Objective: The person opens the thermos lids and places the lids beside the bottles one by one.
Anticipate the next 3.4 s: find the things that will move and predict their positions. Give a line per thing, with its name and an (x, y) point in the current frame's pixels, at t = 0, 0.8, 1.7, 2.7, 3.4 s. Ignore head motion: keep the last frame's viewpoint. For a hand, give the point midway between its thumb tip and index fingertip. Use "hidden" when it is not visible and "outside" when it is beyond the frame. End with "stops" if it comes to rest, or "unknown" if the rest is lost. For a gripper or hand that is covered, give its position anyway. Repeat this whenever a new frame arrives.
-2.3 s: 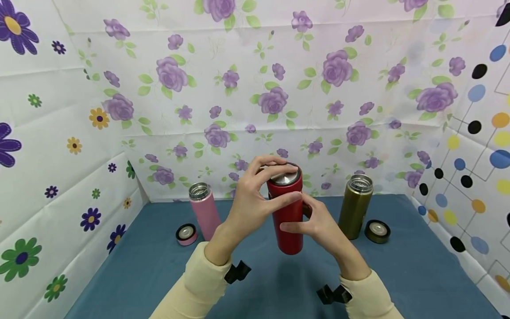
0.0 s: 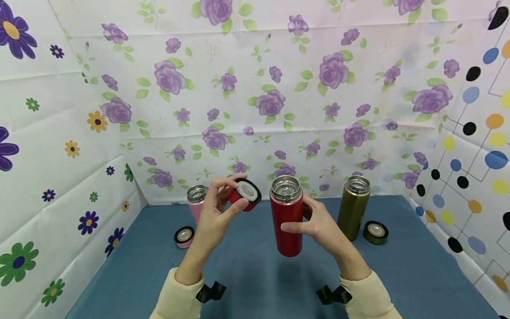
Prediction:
red thermos bottle: (288, 220) (278, 226) (227, 244) (189, 249) (189, 249)
red thermos lid: (245, 195) (216, 215) (179, 246) (170, 265) (167, 265)
left hand: (240, 192) (208, 217) (180, 238) (173, 256) (170, 258)
right hand: (279, 208) (269, 212) (218, 230) (184, 239) (183, 238)

